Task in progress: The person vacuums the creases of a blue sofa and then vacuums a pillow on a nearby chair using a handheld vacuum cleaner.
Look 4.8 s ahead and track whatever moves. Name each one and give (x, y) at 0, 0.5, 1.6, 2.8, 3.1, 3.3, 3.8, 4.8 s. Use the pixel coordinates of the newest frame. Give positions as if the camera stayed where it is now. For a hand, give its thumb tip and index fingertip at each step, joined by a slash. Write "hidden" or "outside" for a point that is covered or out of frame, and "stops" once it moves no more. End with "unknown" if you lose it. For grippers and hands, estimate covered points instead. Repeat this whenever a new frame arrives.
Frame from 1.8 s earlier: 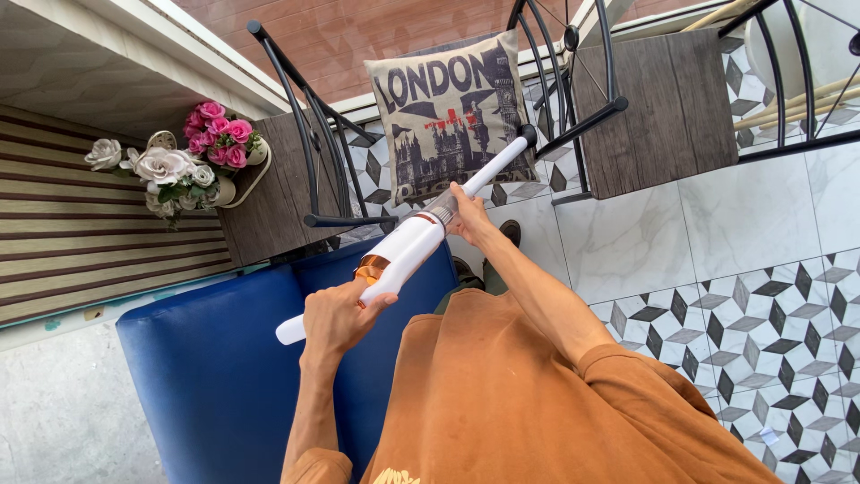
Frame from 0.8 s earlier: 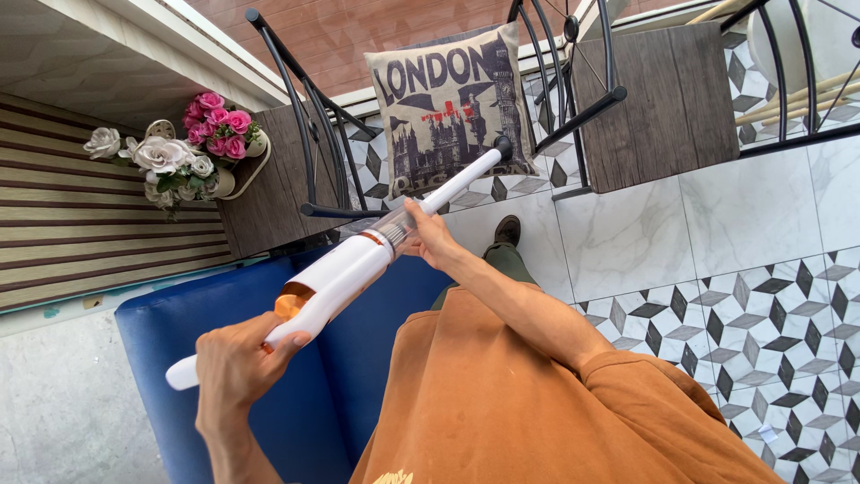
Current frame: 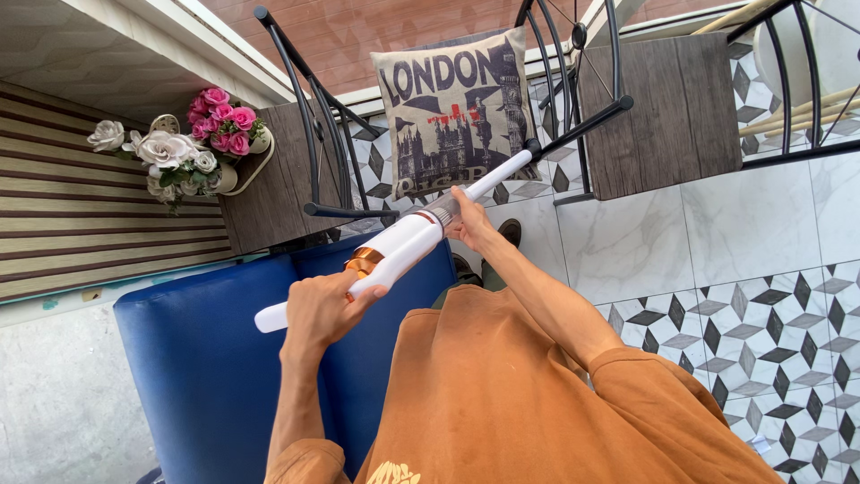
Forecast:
white handheld vacuum cleaner: (414, 230) (342, 265) (390, 242) (333, 289) (348, 286) (352, 284) (350, 295) (349, 338)
left hand: (386, 288)/(356, 295) (281, 358)/(248, 365) (347, 306)/(322, 306) (263, 377)/(256, 395) (286, 366)/(285, 386) (290, 365)/(289, 384) (293, 378)/(291, 399) (291, 445)/(311, 460)
right hand: (456, 188)/(444, 203) (388, 212)/(381, 227) (433, 200)/(426, 212) (367, 235)/(370, 247) (378, 229)/(382, 242) (380, 228)/(386, 240) (379, 235)/(384, 248) (354, 275)/(371, 279)

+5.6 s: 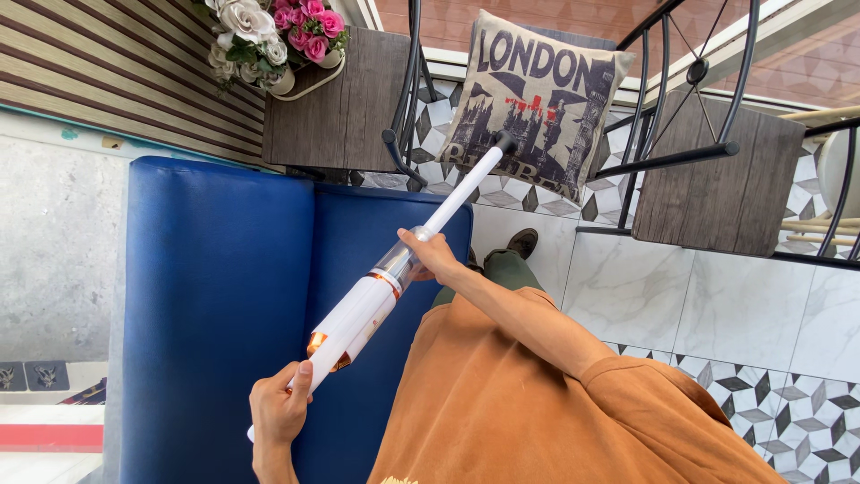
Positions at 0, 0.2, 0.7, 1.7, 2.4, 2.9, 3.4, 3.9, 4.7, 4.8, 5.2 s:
white handheld vacuum cleaner: (380, 285) (375, 291) (377, 284) (387, 297) (398, 276) (393, 285) (372, 313) (365, 296) (402, 271) (411, 269) (416, 248)
left hand: (307, 360)/(315, 384) (301, 368)/(309, 393) (303, 369)/(323, 382) (302, 377)/(338, 409) (320, 357)/(356, 382) (310, 364)/(347, 389) (282, 400)/(317, 431) (325, 392)/(313, 414) (344, 345)/(331, 366) (341, 343)/(328, 363) (323, 340)/(325, 363)
right hand: (402, 231)/(411, 244) (395, 238)/(405, 251) (389, 227)/(409, 233) (388, 248)/(417, 247) (395, 225)/(425, 222) (394, 239)/(423, 232) (381, 271)/(389, 271) (387, 242)/(387, 252) (443, 226)/(435, 245) (456, 228)/(447, 244) (469, 216)/(463, 216)

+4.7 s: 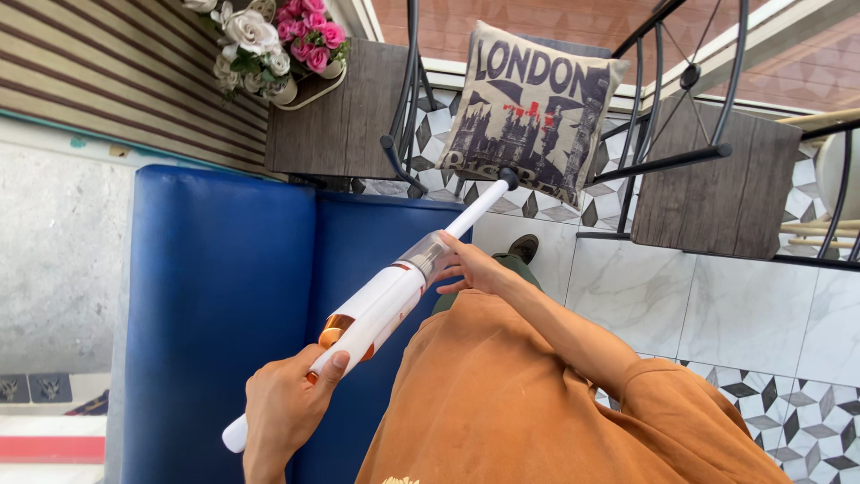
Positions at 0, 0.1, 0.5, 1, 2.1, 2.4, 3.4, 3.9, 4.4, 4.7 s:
white handheld vacuum cleaner: (402, 278) (411, 276) (416, 256) (430, 219) (420, 221) (423, 212) (436, 171) (441, 173) (430, 200) (429, 213)
beige London print pillow: (529, 114) (529, 114) (529, 114) (529, 114) (517, 115) (521, 102) (585, 34) (572, 32) (543, 74) (527, 78)
left hand: (345, 352)/(333, 373) (342, 350)/(330, 370) (324, 348)/(326, 370) (369, 320)/(378, 352) (412, 300)/(420, 322) unknown
right hand: (442, 233)/(434, 252) (455, 235)/(446, 250) (468, 223)/(462, 223) (524, 188)/(525, 192) (538, 152)/(562, 162) (537, 145)/(549, 151) (576, 63)/(601, 37) (548, 95)/(564, 70) (494, 123)/(498, 109) (489, 124)/(489, 108)

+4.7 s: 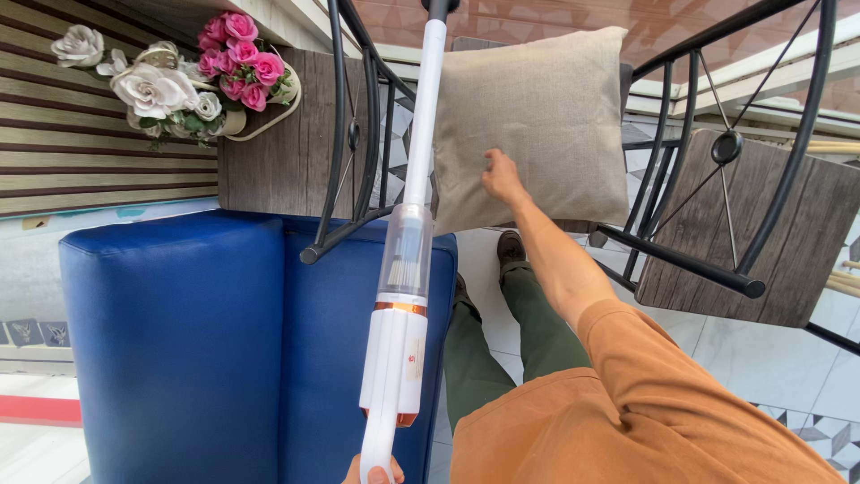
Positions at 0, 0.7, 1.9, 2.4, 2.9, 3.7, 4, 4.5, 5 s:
white handheld vacuum cleaner: (402, 293) (427, 292) (430, 297) hidden hidden (446, 300) (467, 310) (532, 345) (497, 370)
beige London print pillow: (531, 132) (539, 149) (539, 154) (536, 149) (534, 161) stops
left hand: (382, 454)/(386, 460) (382, 424)/(385, 434) (379, 415)/(382, 427) unknown
right hand: (485, 168)/(486, 147) (573, 214)/(593, 221) (501, 189)/(494, 177) (481, 197)/(480, 188) (510, 243)/(508, 233) (554, 239)/(578, 194) (560, 255)/(588, 219) (533, 298)/(508, 285) (537, 273)/(499, 266)

